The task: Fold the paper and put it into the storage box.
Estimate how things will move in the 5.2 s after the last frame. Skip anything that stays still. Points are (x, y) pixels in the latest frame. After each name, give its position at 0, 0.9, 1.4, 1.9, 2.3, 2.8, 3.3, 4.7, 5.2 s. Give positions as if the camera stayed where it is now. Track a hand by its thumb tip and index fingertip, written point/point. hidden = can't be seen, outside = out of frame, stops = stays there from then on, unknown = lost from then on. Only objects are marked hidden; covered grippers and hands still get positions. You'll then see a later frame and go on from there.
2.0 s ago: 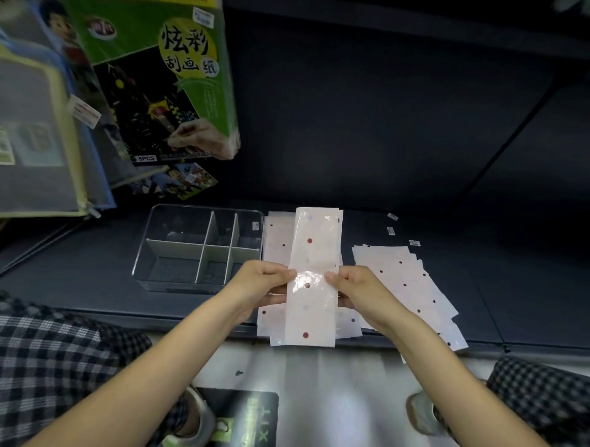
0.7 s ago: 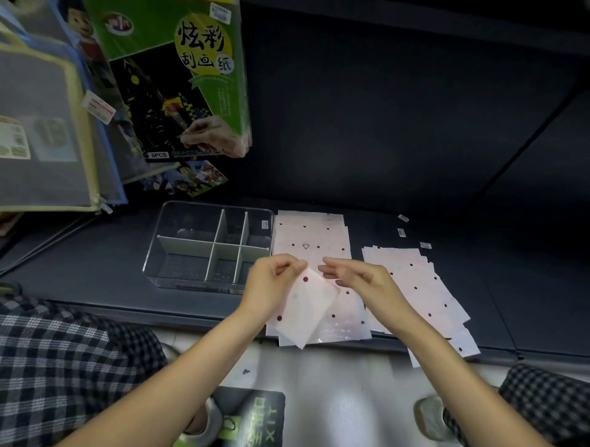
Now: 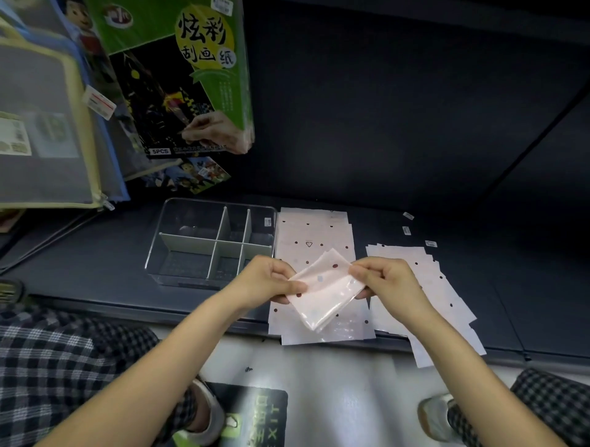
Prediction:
pink polka-dot paper bag: (324, 288) (261, 267) (233, 264) (221, 266) (218, 262) (184, 239) (160, 239) (184, 245) (184, 245)
pink polka-dot paper bag: (312, 256) (312, 256) (312, 256) (312, 256) (312, 256) (312, 256) (312, 256) (324, 292) (337, 286)
clear divided storage box: (213, 243) (205, 257) (209, 257) (209, 257) (209, 257) (209, 257) (209, 257) (213, 261) (213, 260)
left hand: (306, 289)/(301, 290) (225, 245)/(219, 266) (229, 234)/(218, 235) (215, 231)/(207, 228) (191, 254)/(188, 258) (162, 260)/(163, 252) (157, 253)/(158, 249) (279, 293)/(278, 293) (325, 284)/(327, 274)
right hand: (351, 268)/(343, 273) (277, 258)/(271, 263) (245, 249)/(241, 255) (230, 247)/(226, 253) (226, 245)/(222, 250) (188, 230)/(192, 232) (162, 245)/(159, 248) (357, 323)/(364, 331) (354, 239)/(353, 251)

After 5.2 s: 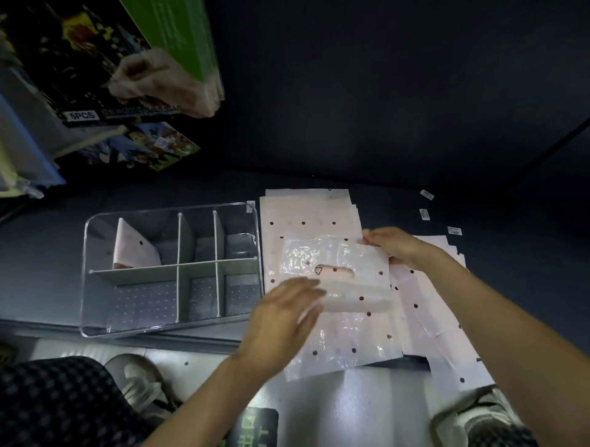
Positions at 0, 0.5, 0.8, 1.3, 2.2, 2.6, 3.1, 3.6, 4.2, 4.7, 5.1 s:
pink polka-dot paper bag: (339, 302) (331, 303) (326, 303) (327, 306) (325, 306) (329, 309) (344, 330) (333, 310) (337, 310) (327, 311) (312, 343)
left hand: (322, 305)/(326, 289) (325, 344)/(314, 300) (323, 349)/(311, 318) (305, 355)/(292, 305) (302, 336)/(294, 302) (309, 335)/(300, 298) (300, 327)/(308, 295) (333, 360)/(330, 312) (325, 336)/(320, 304) (303, 304)/(305, 306) (281, 306)/(283, 297)
right hand: (361, 231)/(359, 246) (358, 245)/(355, 235) (340, 273)/(337, 258) (372, 332)/(372, 301) (354, 310)/(354, 304) (365, 306)/(358, 307) (379, 316)/(382, 323) (349, 290)/(349, 277) (340, 302)/(341, 293) (327, 299)/(318, 291) (331, 311)/(315, 298)

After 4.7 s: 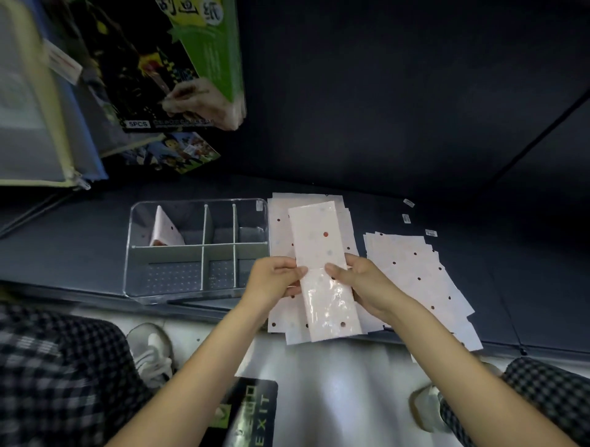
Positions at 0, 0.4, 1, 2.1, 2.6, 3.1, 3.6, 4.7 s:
pink polka-dot paper bag: (165, 230) (165, 230) (165, 230) (157, 218) (146, 227) (131, 221) stops
pink polka-dot paper bag: (324, 271) (315, 283) (312, 287) (229, 209) (172, 218) (145, 220) (154, 227) (154, 227)
pink polka-dot paper bag: (288, 247) (288, 247) (288, 247) (288, 247) (288, 247) (288, 247) (288, 247) (331, 284)
left hand: (306, 269)/(307, 270) (291, 264)/(292, 256) (294, 248)/(299, 254) (169, 224)/(168, 222) (147, 243)/(138, 233) (137, 242)/(142, 239) (166, 237)/(171, 237) (281, 242)/(282, 237)
right hand: (324, 266)/(317, 261) (327, 268)/(316, 259) (334, 261)/(324, 261) (243, 203)/(240, 206) (176, 212)/(182, 214) (143, 226)/(150, 230) (282, 248)/(280, 240) (361, 254)/(363, 263)

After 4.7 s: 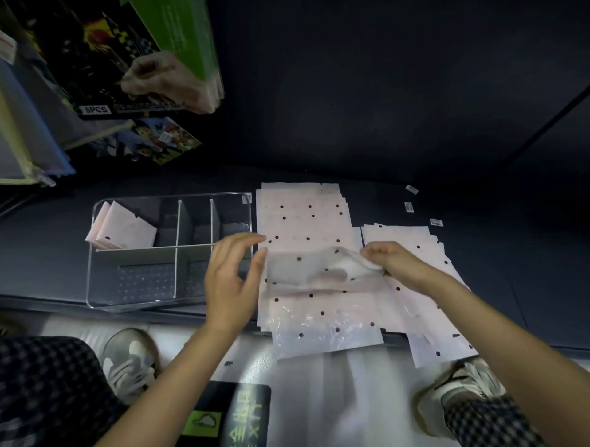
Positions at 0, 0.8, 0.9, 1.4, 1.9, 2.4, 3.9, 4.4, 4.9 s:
pink polka-dot paper bag: (323, 290) (316, 293) (317, 299) (314, 299) (324, 306) (317, 294) (316, 274) (310, 295) (303, 297)
left hand: (261, 247)/(264, 239) (307, 320)/(304, 280) (298, 322)/(294, 281) (295, 320)/(287, 280) (304, 310)/(301, 287) (305, 337)/(308, 309) (289, 274)/(289, 266) (283, 250)/(300, 261) (306, 267)/(318, 281)
right hand: (358, 252)/(361, 263) (320, 309)/(317, 280) (339, 309)/(337, 286) (333, 295)/(333, 292) (340, 289)/(340, 293) (321, 280)/(318, 269) (331, 283)/(321, 276) (340, 271)/(322, 274) (301, 283)/(307, 317)

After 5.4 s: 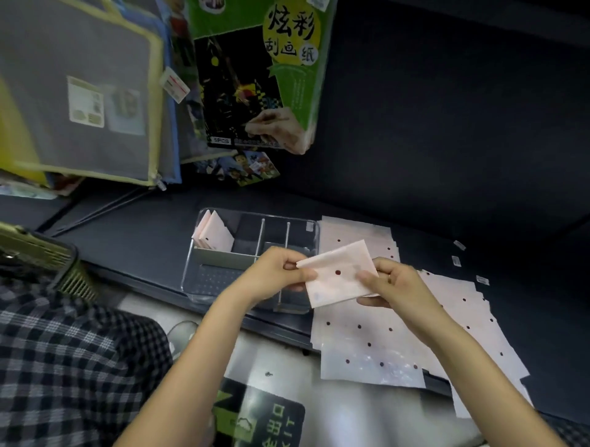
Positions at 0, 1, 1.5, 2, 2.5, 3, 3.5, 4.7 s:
pink polka-dot paper bag: (337, 274) (219, 224) (220, 233) stops
pink polka-dot paper bag: (367, 323) (367, 323) (367, 323) (367, 323) (387, 317) (386, 302) (372, 301) (373, 309)
left hand: (316, 274)/(321, 273) (206, 246)/(201, 230) (228, 243)/(224, 232) (340, 377)/(341, 328) (349, 350)/(339, 360) (360, 322)/(365, 305) (360, 356)/(359, 320) (338, 338)/(337, 319)
right hand: (357, 272)/(350, 275) (205, 221)/(218, 237) (249, 220)/(250, 230) (381, 380)/(381, 339) (403, 356)/(410, 366) (392, 285)/(395, 290) (358, 326)/(359, 302) (374, 338)/(377, 335)

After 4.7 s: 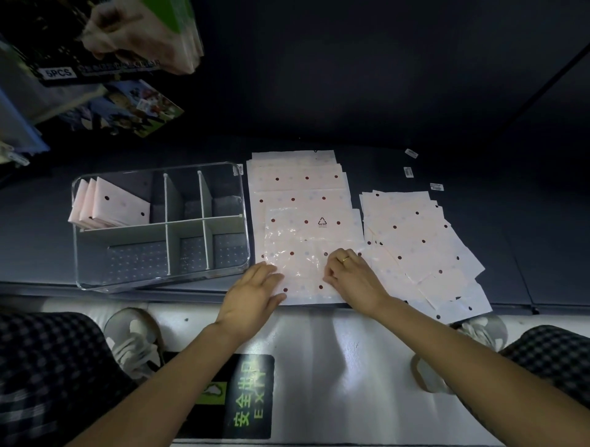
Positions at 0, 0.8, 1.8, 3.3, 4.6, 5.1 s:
pink polka-dot paper bag: (312, 253) (311, 262) (307, 250) (314, 258) (293, 257) (227, 211)
left hand: (285, 289)/(283, 269) (295, 268)/(286, 269) (306, 300)/(312, 266) (287, 255)/(294, 253) (274, 252)/(278, 243) (199, 231)/(189, 207)
right hand: (328, 278)/(331, 274) (333, 269)/(328, 268) (311, 252)/(317, 233) (324, 256)/(314, 258) (307, 245)/(302, 261) (230, 204)/(223, 207)

